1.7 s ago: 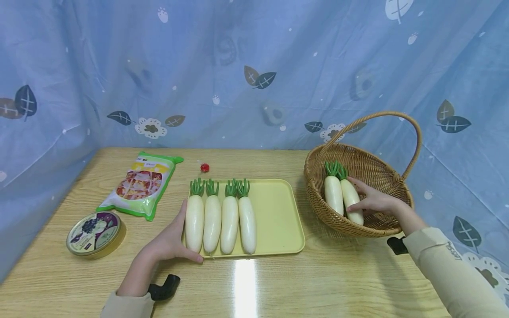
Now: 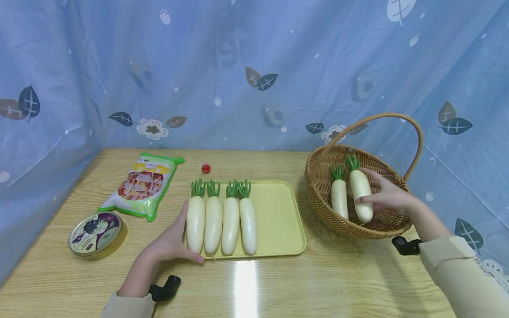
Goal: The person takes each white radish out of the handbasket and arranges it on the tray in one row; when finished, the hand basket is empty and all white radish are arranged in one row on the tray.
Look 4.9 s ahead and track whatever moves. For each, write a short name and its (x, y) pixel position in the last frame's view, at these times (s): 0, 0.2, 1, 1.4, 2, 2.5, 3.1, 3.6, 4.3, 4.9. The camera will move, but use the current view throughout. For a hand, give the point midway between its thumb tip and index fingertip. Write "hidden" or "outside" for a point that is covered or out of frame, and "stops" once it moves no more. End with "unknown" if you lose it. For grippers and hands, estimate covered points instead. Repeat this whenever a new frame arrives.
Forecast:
white radish with green top: (360, 191) (362, 190) (367, 189) (369, 190) (366, 196) (360, 207) (342, 221) (323, 227) (301, 224) (290, 223)
right hand: (363, 184) (364, 183) (370, 180) (372, 181) (369, 187) (362, 199) (342, 213) (322, 218) (301, 217) (289, 217)

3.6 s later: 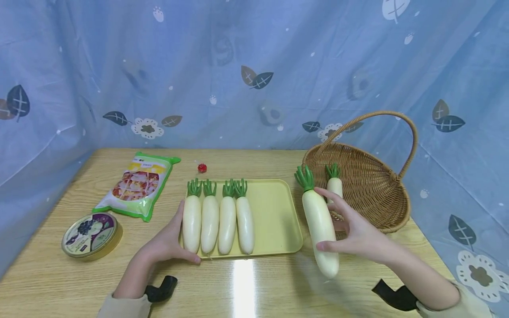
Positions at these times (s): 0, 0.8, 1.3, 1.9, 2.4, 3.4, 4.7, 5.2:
white radish with green top: (319, 225) (297, 223) (287, 221) (275, 219) (268, 219) (260, 218) stops
right hand: (318, 217) (297, 216) (285, 216) (273, 215) (267, 215) (257, 213) stops

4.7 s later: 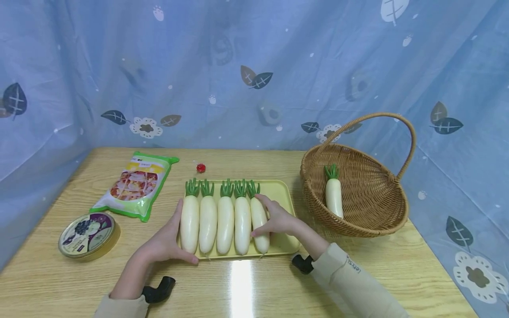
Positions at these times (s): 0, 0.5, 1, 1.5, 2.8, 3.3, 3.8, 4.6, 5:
right hand: (254, 214) (256, 214) (261, 211) (267, 209) (302, 192) (320, 183) (334, 179) (336, 180) (335, 184)

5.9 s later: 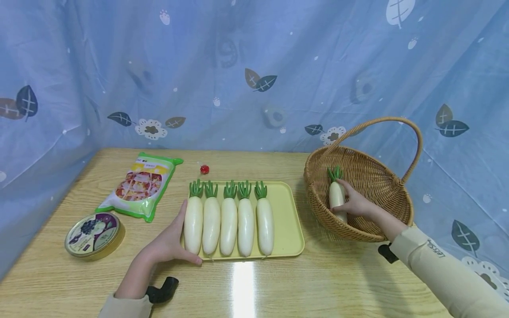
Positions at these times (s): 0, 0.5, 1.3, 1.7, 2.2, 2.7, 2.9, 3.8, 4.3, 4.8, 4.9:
white radish with green top: (337, 198) (339, 198) (349, 194) (354, 190) (363, 192) (366, 204) (368, 210) (338, 231) (314, 231) (299, 227) (297, 226)
right hand: (337, 194) (338, 194) (348, 186) (355, 180) (362, 179) (362, 187) (363, 191) (333, 211) (310, 215) (295, 215) (294, 215)

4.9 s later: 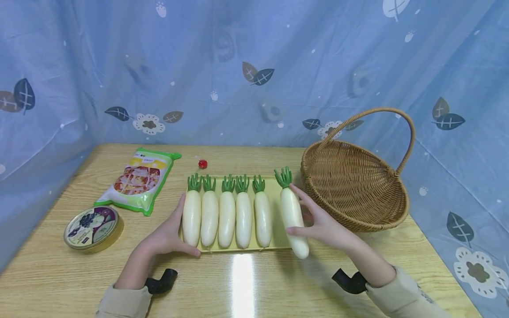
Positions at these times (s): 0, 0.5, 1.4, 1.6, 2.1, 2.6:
white radish with green top: (292, 215) (287, 214) (281, 214) (280, 213) (277, 213) hidden
right hand: (291, 207) (285, 207) (280, 207) (278, 206) (272, 207) unknown

